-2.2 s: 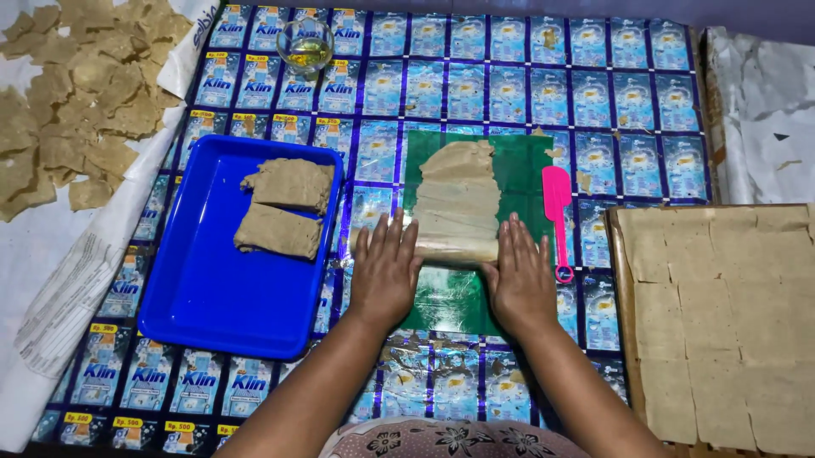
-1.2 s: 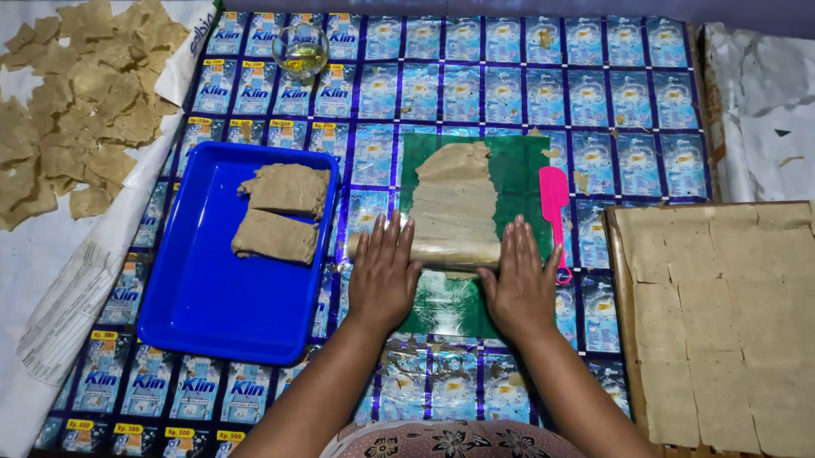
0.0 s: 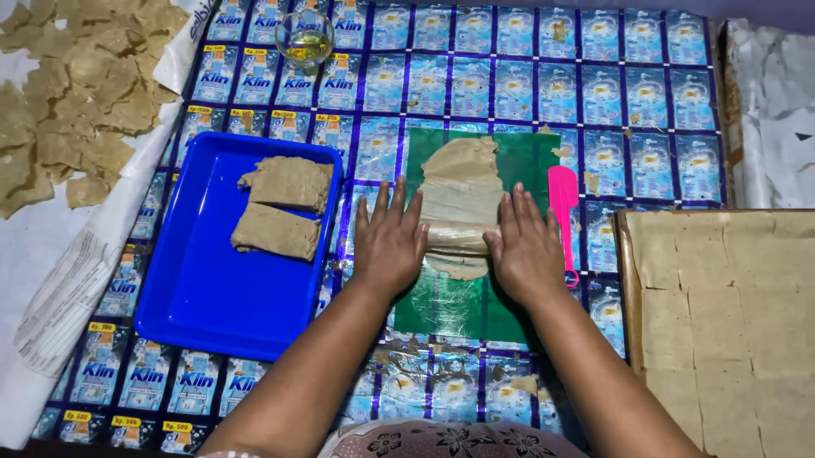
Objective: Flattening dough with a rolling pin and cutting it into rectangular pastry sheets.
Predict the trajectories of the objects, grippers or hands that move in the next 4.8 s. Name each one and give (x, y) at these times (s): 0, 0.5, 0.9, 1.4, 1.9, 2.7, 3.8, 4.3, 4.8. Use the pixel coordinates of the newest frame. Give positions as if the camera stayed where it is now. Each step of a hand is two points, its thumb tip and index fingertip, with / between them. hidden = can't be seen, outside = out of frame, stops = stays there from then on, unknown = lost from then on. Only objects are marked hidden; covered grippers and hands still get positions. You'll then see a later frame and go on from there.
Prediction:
beige rolling pin: (451, 237) (460, 259) (463, 271) (394, 196) (373, 204) stops
pink plastic spatula: (564, 214) (564, 214) (564, 214) (570, 198) (575, 201) (516, 194) (564, 268) (524, 265) (476, 284)
small dough scrap: hidden hidden hidden hidden hidden hidden hidden (467, 281) (450, 300)
left hand: (425, 227)/(420, 194) (435, 262)/(423, 223) (426, 283)/(423, 247) (393, 255)/(365, 228) (380, 265)/(365, 234) stops
right hand: (486, 235)/(504, 198) (497, 267)/(518, 226) (516, 282)/(522, 246) (559, 216)/(584, 207) (569, 213)/(563, 205) (501, 202)/(497, 198) (552, 282)/(548, 278) (508, 275)/(506, 276) (457, 295)/(454, 292)

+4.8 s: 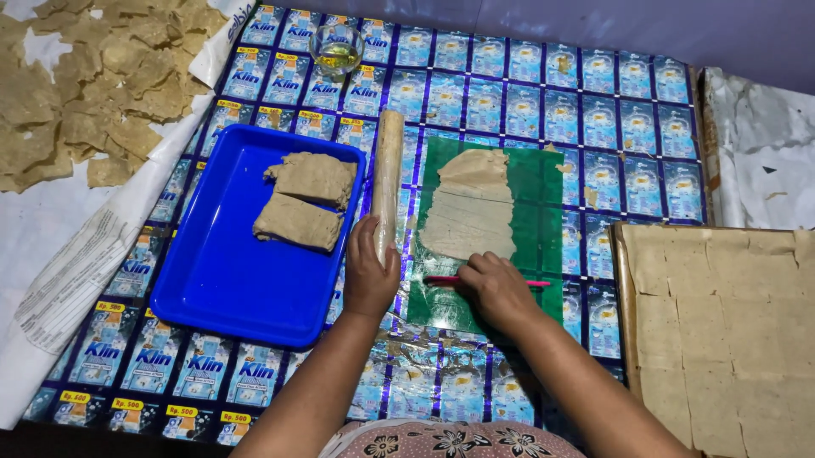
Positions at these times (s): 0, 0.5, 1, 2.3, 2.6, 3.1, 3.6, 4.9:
pink plastic spatula: (474, 281) (503, 300) (501, 314) (501, 268) (504, 235) (478, 294) (468, 295) (546, 310)
right hand: (463, 284)/(459, 281) (502, 307)/(508, 311) (495, 315)/(496, 313) (499, 258)/(508, 261) (503, 228)/(511, 233) (472, 285)/(479, 285) (462, 285)/(470, 289) (550, 328)/(541, 295)

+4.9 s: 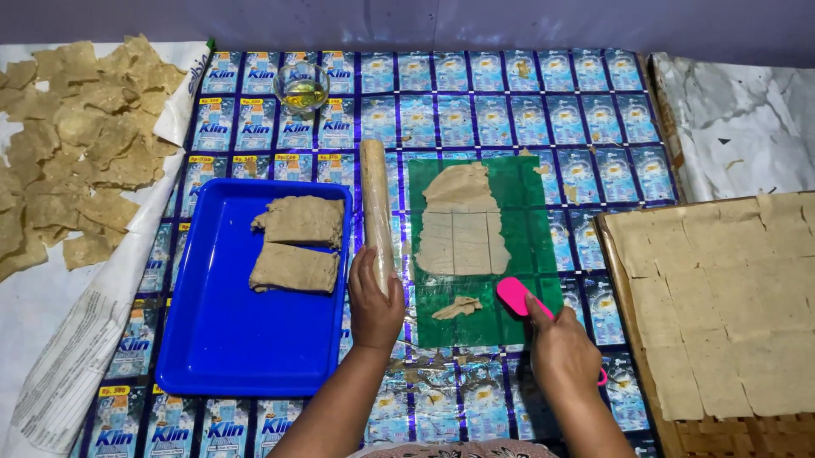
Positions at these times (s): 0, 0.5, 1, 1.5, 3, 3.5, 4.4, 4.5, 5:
pink plastic spatula: (540, 314) (526, 220) (520, 180) (513, 233) (561, 263) stops
large piece of tan dough: (460, 219) (456, 208) (453, 195) (468, 194) stops
rectangular pastry sheet: (471, 243) (471, 243) (471, 243) (471, 243) (529, 314) (714, 394) outside outside outside
left hand: (393, 277)/(373, 251) (393, 278)/(378, 254) (393, 277)/(378, 253) (441, 271)/(444, 246) (492, 265)/(504, 284) (580, 314)/(586, 314) (582, 329)/(581, 306) (581, 329)/(579, 307) (587, 307)/(588, 313)
right hand: (547, 331)/(533, 300) (523, 228)/(509, 219) (532, 181)/(522, 183) (518, 234)/(519, 238) (593, 304)/(551, 302) (745, 388)/(707, 375) outside outside outside

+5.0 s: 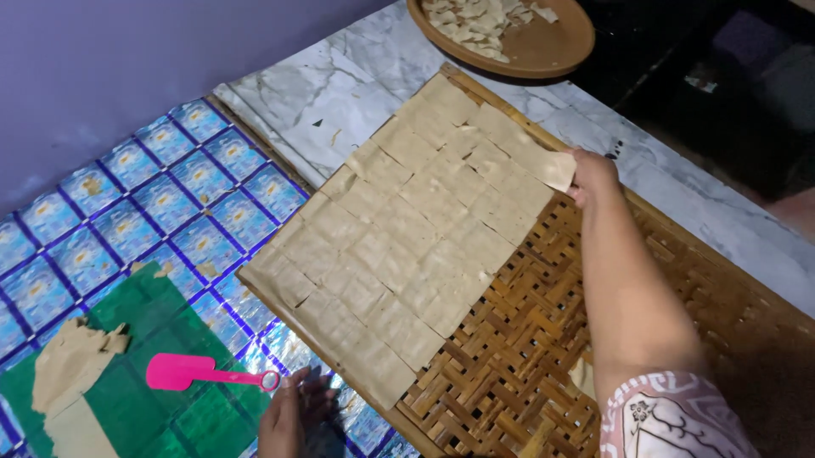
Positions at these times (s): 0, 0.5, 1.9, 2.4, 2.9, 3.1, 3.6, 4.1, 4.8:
pink plastic spatula: (205, 373) (205, 373) (205, 373) (205, 373) (208, 400) outside (77, 414) (113, 390) outside
large piece of tan dough: (74, 369) (74, 369) (74, 369) (74, 369) (74, 369) (74, 369) (108, 363) (102, 368) (104, 369)
rectangular pastry sheet: (548, 165) (471, 122) (471, 122) (471, 122) (471, 122) hidden hidden hidden hidden
woven bamboo tray: (522, 293) (530, 300) (477, 261) (354, 289) stops
left hand: (284, 383)/(308, 373) (318, 382)/(333, 381) (270, 330)/(274, 329) (262, 409)/(250, 379) outside outside outside (101, 402)/(54, 382) (97, 375)/(81, 349)
right hand: (579, 150)/(565, 151) (597, 171)/(604, 175) (525, 142)/(533, 126) (340, 298)/(333, 293) (224, 381)/(260, 369) (213, 444)/(208, 438) (159, 360)/(172, 353) (215, 345)/(223, 340) (113, 344)/(74, 327)

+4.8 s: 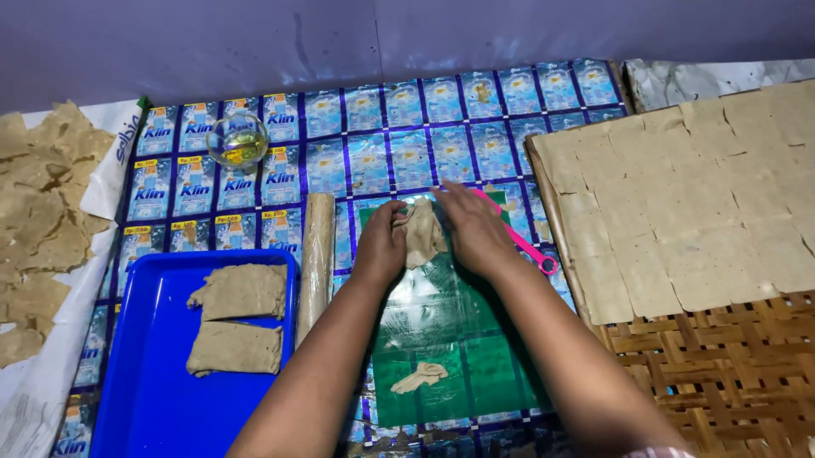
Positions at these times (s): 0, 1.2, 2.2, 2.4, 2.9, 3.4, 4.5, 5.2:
beige rolling pin: (315, 276) (315, 276) (423, 243) (424, 247) (422, 241) (409, 289) (409, 283) (421, 335)
large piece of tan dough: (422, 233) (419, 246) (425, 256) (426, 259) (426, 252) (411, 248) (411, 248) (415, 258)
left hand: (403, 232)/(406, 207) (391, 276)/(414, 241) (402, 229)/(389, 215) (394, 228)/(377, 201) (382, 214)/(370, 179) (385, 301)/(377, 270) (381, 290)/(373, 259) (381, 350)/(386, 320)
right hand: (452, 221)/(433, 191) (424, 281)/(419, 246) (454, 214)/(465, 221) (458, 219)/(456, 196) (452, 209)/(460, 177) (450, 295)/(462, 254) (447, 283)/(461, 239) (420, 220)/(413, 203)

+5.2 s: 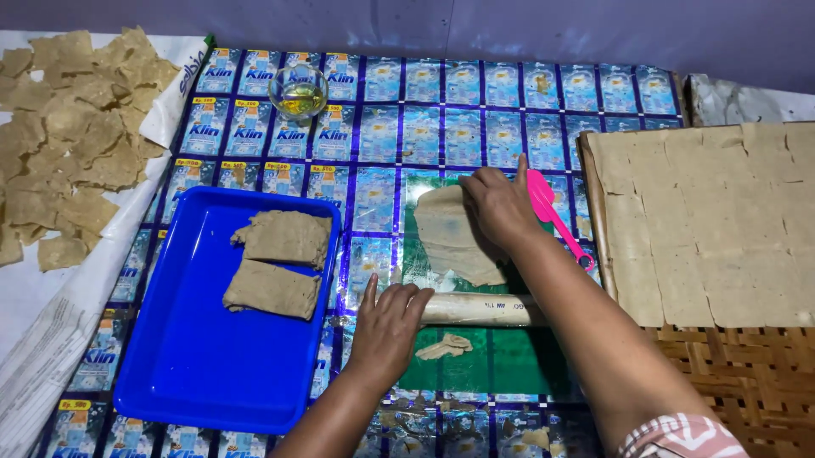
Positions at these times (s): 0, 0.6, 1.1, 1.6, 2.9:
beige rolling pin: (458, 309) (451, 217) (448, 280) (449, 254) (453, 242)
large piece of tan dough: (458, 234) (456, 247) (441, 243) (455, 273) (460, 263)
left hand: (415, 318)/(426, 289) (417, 235)/(423, 198) (403, 295)/(409, 261) (411, 270)/(418, 235) (411, 206)/(399, 169)
right hand: (468, 198)/(463, 180) (489, 198)/(503, 208) (459, 249)/(461, 226) (493, 237)/(506, 247) (490, 203)/(503, 169)

